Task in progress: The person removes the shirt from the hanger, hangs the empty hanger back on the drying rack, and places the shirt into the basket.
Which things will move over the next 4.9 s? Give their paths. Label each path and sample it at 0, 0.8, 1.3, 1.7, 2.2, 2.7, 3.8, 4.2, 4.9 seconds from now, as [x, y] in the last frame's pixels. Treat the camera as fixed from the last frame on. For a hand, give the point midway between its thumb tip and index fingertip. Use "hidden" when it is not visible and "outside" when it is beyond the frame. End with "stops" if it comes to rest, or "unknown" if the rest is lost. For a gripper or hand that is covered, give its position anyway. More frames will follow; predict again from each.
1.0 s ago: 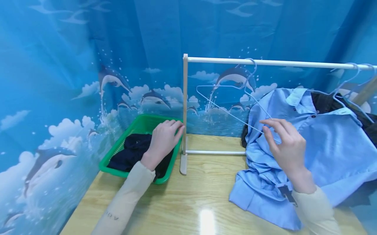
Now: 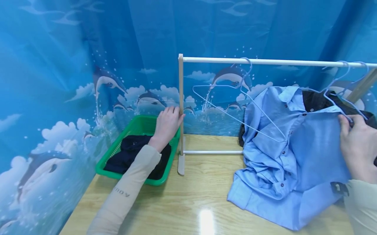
light blue button shirt: [296, 153] [293, 149] [289, 160] [282, 170] [278, 178] [274, 179] [259, 170] [250, 168] [241, 166]
light blue wire hanger: [324, 94] [322, 90] [313, 104] [298, 125] [290, 144] [282, 146] [254, 143] [244, 138] [238, 132]
left hand: [182, 116] [182, 116] [182, 116] [182, 115] [182, 115] [182, 115] [181, 116] [196, 129] [186, 134]
right hand: [349, 119] [349, 115] [340, 131] [323, 151] [317, 169] [310, 175] [277, 167] [269, 161] [263, 149]

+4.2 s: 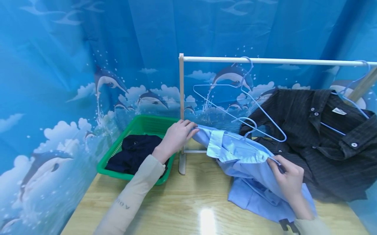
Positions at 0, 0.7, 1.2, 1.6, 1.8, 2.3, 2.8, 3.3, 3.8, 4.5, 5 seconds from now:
light blue button shirt: [250, 167] [241, 165] [222, 162] [220, 162] [220, 162] [221, 163] [221, 168] [220, 172] stops
light blue wire hanger: [245, 137] [238, 132] [214, 121] [213, 120] [214, 120] [216, 121] [209, 130] [201, 137] [196, 133] [200, 132] [202, 135]
left hand: [197, 129] [187, 134] [165, 128] [159, 136] [157, 137] [158, 139] [173, 144] [183, 143] [176, 140] [179, 142] [182, 145]
right hand: [270, 160] [264, 148] [250, 146] [257, 141] [259, 140] [259, 141] [252, 143] [244, 147] [256, 145] [255, 142] [248, 146]

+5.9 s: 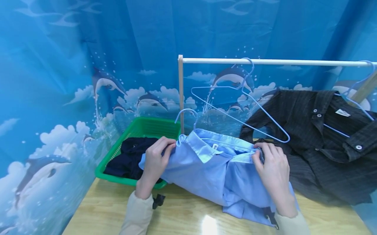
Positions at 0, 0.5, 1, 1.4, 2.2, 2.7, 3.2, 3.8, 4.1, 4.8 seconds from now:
light blue button shirt: [218, 173] [217, 171] [216, 168] [217, 168] [216, 164] [216, 165] [215, 174] [217, 181] stops
light blue wire hanger: [196, 133] [192, 131] [190, 129] [192, 129] [189, 127] [189, 127] [193, 131] [209, 145] [212, 149] [227, 142]
left hand: [176, 144] [173, 142] [171, 141] [173, 141] [172, 141] [173, 140] [176, 141] [188, 149] [190, 151] [187, 148]
right hand: [257, 149] [257, 148] [259, 143] [256, 142] [264, 146] [255, 147] [259, 143] [239, 151] [234, 156] [253, 151]

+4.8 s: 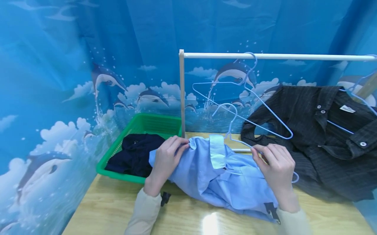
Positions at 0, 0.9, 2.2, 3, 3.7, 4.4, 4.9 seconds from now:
light blue button shirt: [219, 178] [225, 179] [217, 179] [223, 180] [231, 184] [235, 185] [228, 179]
light blue wire hanger: [229, 139] [285, 118] [219, 90] [215, 88] stops
left hand: [188, 145] [183, 143] [188, 146] [203, 155] [222, 184] [204, 170] [202, 175]
right hand: [255, 148] [320, 134] [241, 100] [244, 145] [239, 188] [280, 195] [258, 164]

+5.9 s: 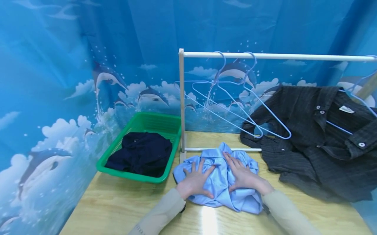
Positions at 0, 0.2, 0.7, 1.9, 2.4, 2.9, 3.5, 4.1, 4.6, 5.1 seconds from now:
light blue button shirt: [220, 179] [220, 179] [220, 183] [175, 131] [142, 91] [152, 129] [151, 129] [157, 130] stops
left hand: [215, 181] [215, 181] [214, 183] [164, 125] [137, 93] unknown
right hand: [225, 172] [224, 176] [226, 183] [185, 126] [154, 100] [158, 130] [161, 147] [169, 146] [176, 142] [166, 147]

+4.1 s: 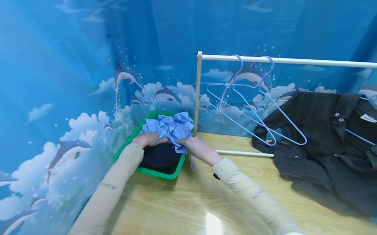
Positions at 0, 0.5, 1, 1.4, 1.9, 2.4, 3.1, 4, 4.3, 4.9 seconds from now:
light blue button shirt: [171, 129] [172, 128] [170, 129] [169, 128] [159, 129] stops
right hand: [181, 145] [188, 141] [179, 146] [176, 138] [201, 141] [246, 147] [329, 135] outside outside outside

